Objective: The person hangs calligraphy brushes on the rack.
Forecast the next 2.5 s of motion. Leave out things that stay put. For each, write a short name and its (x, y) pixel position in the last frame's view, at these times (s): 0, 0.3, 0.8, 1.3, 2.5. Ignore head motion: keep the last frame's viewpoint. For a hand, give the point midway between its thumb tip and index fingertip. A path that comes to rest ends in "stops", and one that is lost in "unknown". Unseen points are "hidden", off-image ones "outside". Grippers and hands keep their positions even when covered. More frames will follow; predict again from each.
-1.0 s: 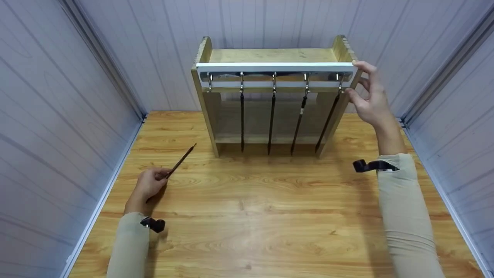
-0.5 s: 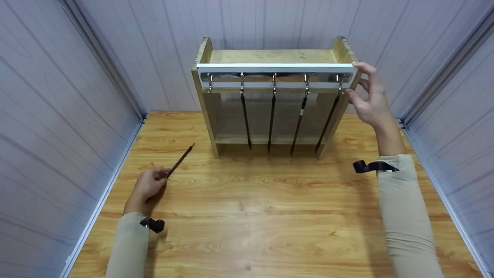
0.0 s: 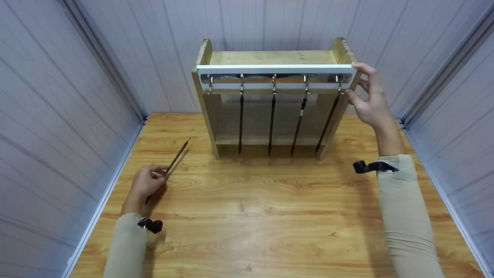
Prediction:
dark brown calligraphy brush: (168, 171) (165, 168) (164, 162) (165, 150) (184, 132)
left hand: (165, 171) (165, 168) (161, 163) (161, 153) (178, 142)

